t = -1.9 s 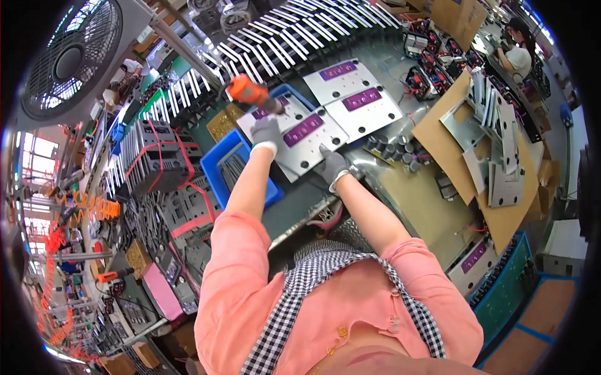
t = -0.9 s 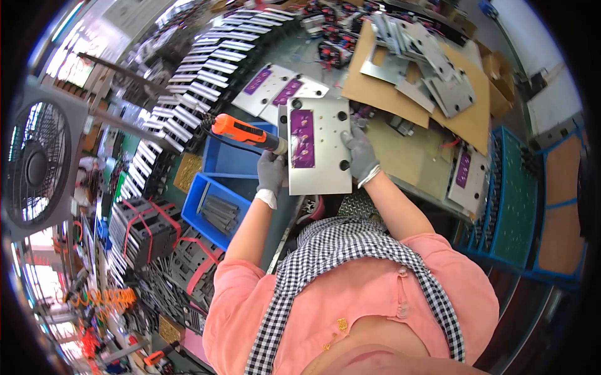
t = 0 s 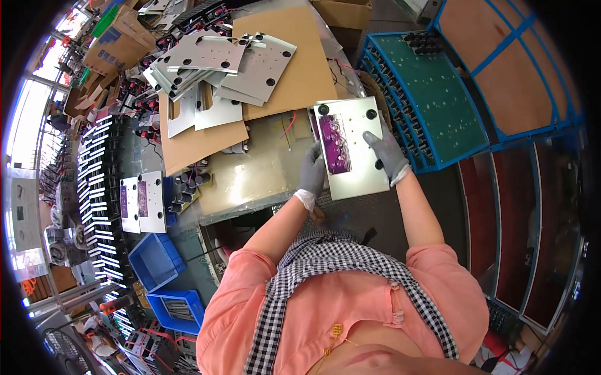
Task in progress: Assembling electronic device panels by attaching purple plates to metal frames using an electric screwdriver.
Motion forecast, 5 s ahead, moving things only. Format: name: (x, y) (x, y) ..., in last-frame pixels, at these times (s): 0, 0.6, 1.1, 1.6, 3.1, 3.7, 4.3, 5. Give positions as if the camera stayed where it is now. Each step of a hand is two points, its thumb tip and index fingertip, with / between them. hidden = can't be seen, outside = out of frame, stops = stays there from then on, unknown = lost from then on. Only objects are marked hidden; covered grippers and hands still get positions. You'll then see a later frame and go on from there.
metal panel with purple board: (351, 147) (341, 130) (347, 144) (333, 130) (337, 148) (337, 148) hidden hidden
metal panel with purple board: (316, 136) (330, 88) (330, 88) hidden hidden hidden hidden hidden
metal panel with purple board: (151, 202) (151, 202) (151, 202) (151, 202) (156, 197) (148, 197) (332, 144) (350, 135)
metal panel with purple board: (130, 204) (130, 204) (130, 204) (130, 204) (133, 194) (120, 186) (283, 132) (322, 159)
left hand: (324, 153)/(323, 144) (299, 95)/(296, 97) (329, 136)/(315, 129) (312, 126)/(308, 126) (140, 206)/(133, 200) (124, 205)/(122, 199) (296, 154)/(302, 144) (329, 134)/(314, 120)
right hand: (364, 137)/(368, 119) (354, 123)/(363, 117) (360, 136)/(359, 121) (346, 115)/(344, 113) (162, 203)/(174, 194) (158, 186)/(155, 165) (354, 140)/(361, 104) (358, 120)/(366, 94)

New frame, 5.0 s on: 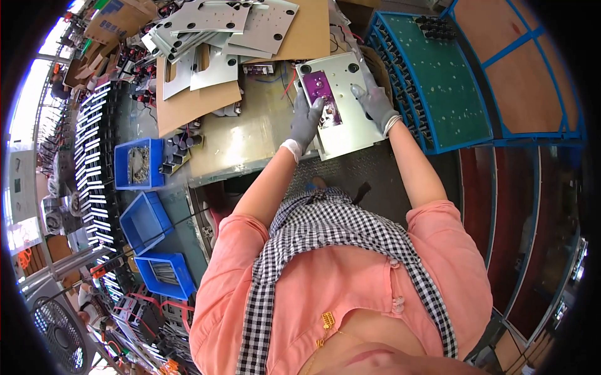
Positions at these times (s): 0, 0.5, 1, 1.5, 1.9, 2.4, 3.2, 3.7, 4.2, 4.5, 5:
metal panel with purple board: (342, 104) (341, 109) (324, 88) stops
slotted metal plate: hidden hidden hidden hidden hidden hidden (109, 265) (146, 289) (148, 276) (136, 274) (129, 165)
left hand: (320, 102)/(307, 88) (238, 135)/(238, 125) (179, 177)/(187, 169) (152, 72)/(149, 72) (169, 21)/(161, 25) (183, 54)/(197, 54) (138, 242)/(129, 248) (170, 268)/(166, 266) (167, 286)/(167, 282) (154, 278)/(156, 274) (170, 219)/(164, 215)
right hand: (351, 90)/(363, 65) (365, 91)/(386, 72) (202, 29)/(214, 5) (188, 43)/(170, 19) (196, 16)/(217, 8) (203, 46)/(220, 22) (135, 276)/(119, 285) (161, 283)/(156, 291) (145, 268)/(131, 263) (130, 261)/(129, 253) (137, 162)/(142, 159)

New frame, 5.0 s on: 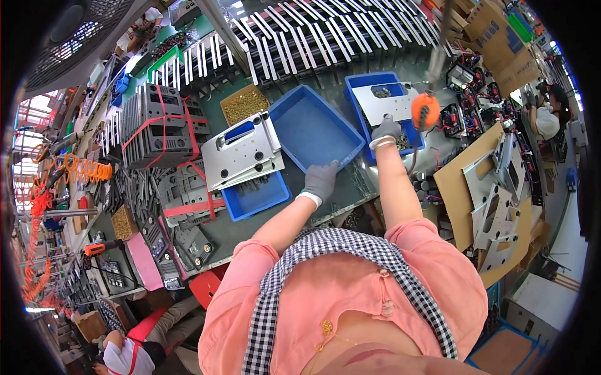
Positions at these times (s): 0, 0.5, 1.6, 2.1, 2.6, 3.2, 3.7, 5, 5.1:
slotted metal plate: (239, 148) (239, 148) (233, 151) (232, 153) (312, 105) stops
slotted metal plate: hidden hidden (177, 203) (230, 215) (249, 191) (271, 165) (328, 146) (398, 129) (397, 133)
left hand: (333, 173)/(335, 162) (317, 176)/(313, 144) (199, 229)/(173, 197) (246, 240)/(235, 205) (265, 215)/(256, 183) (285, 193)/(275, 158) (344, 174)/(344, 140) (403, 150)/(405, 127) (377, 121)/(373, 108)
right hand: (388, 111)/(388, 113) (365, 123)/(367, 117) (258, 164)/(238, 138) (265, 168)/(243, 136) (335, 135)/(325, 99) (393, 140)/(399, 123) (359, 186)/(363, 164) (418, 108)/(423, 90) (404, 153)/(400, 116)

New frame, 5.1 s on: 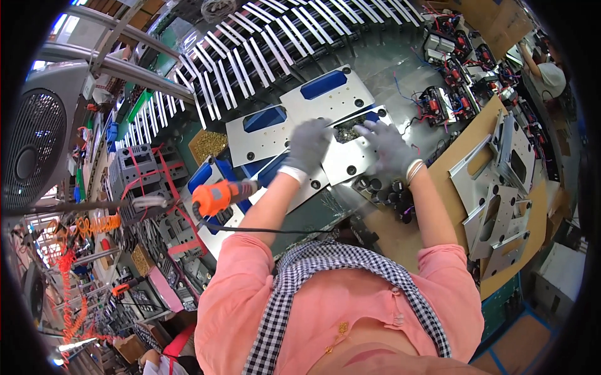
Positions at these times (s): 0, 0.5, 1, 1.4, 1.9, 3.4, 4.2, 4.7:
purple capacitor board: hidden hidden hidden (371, 182) (417, 158) (363, 122) (362, 128) (362, 128)
purple capacitor board: hidden hidden hidden hidden hidden (383, 216) (301, 109) (331, 71)
left hand: (332, 136)/(326, 121) (256, 133)/(250, 145) (269, 136)/(259, 131) (351, 189)/(349, 180) (380, 213)/(375, 175) (363, 160)/(357, 129) (312, 128)/(292, 101) (323, 86)/(322, 72)
right hand: (371, 165)/(358, 123) (376, 169)/(349, 136) (364, 189)/(360, 164) (376, 199)/(385, 185) (429, 171)/(415, 162) (384, 193)/(382, 183) (356, 76)/(356, 74) (362, 85)/(365, 80)

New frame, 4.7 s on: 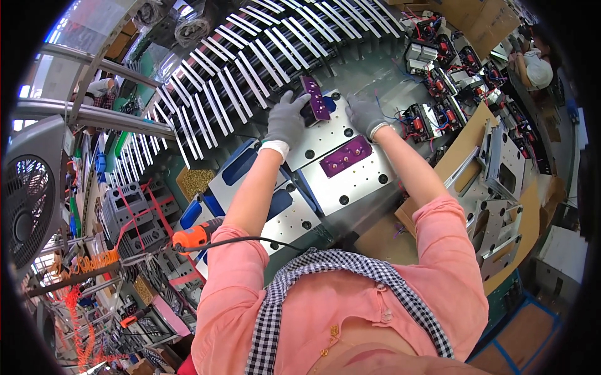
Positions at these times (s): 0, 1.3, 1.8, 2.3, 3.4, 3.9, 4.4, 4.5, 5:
purple capacitor board: (315, 98) (325, 104) (318, 114) stops
left hand: (307, 115)/(305, 99) (315, 117)/(310, 101) (318, 132)/(312, 108) (353, 169)/(358, 146) (321, 187)/(317, 160) (284, 261)/(291, 267) (387, 346)/(385, 342) (395, 354)/(393, 350) (451, 356)/(456, 352)
right hand: (347, 107)/(350, 101) (352, 111)/(353, 107) (348, 110)/(350, 106) (381, 140)/(378, 133) (375, 139)/(380, 130) (347, 292)/(348, 285) (419, 366)/(423, 369) (425, 365)/(430, 365) (457, 350)/(469, 350)

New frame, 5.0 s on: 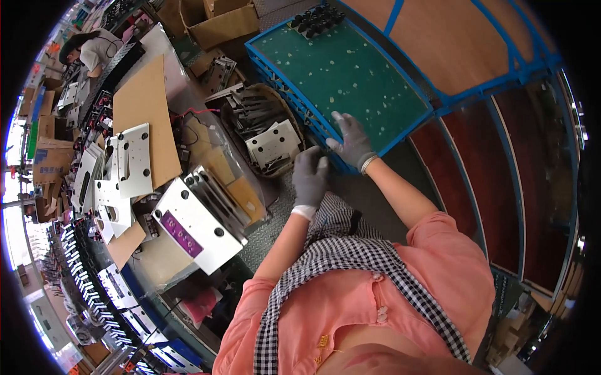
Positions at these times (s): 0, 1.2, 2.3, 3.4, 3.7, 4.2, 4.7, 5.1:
purple capacitor board: hidden hidden hidden (289, 226) (220, 355) (171, 362) (176, 362) (176, 362)
purple capacitor board: hidden hidden hidden (287, 178) (219, 317) (179, 341) (160, 361) (154, 361)
purple capacitor board: hidden hidden hidden (332, 186) (232, 307) (183, 336) (166, 355) (164, 359)
left hand: (325, 160)/(317, 149) (315, 32)/(313, 20) (335, 126)/(324, 114) (290, 245)/(280, 221) (228, 359)/(218, 354) (179, 361)/(171, 368) (165, 366)/(158, 355) (162, 362)/(154, 364)
right hand: (329, 139)/(335, 112) (324, 21)/(326, 13) (343, 84)/(357, 84) (321, 175)/(294, 184) (218, 297)/(212, 309) (171, 331)/(175, 336) (154, 350)/(162, 355) (156, 357)/(159, 358)

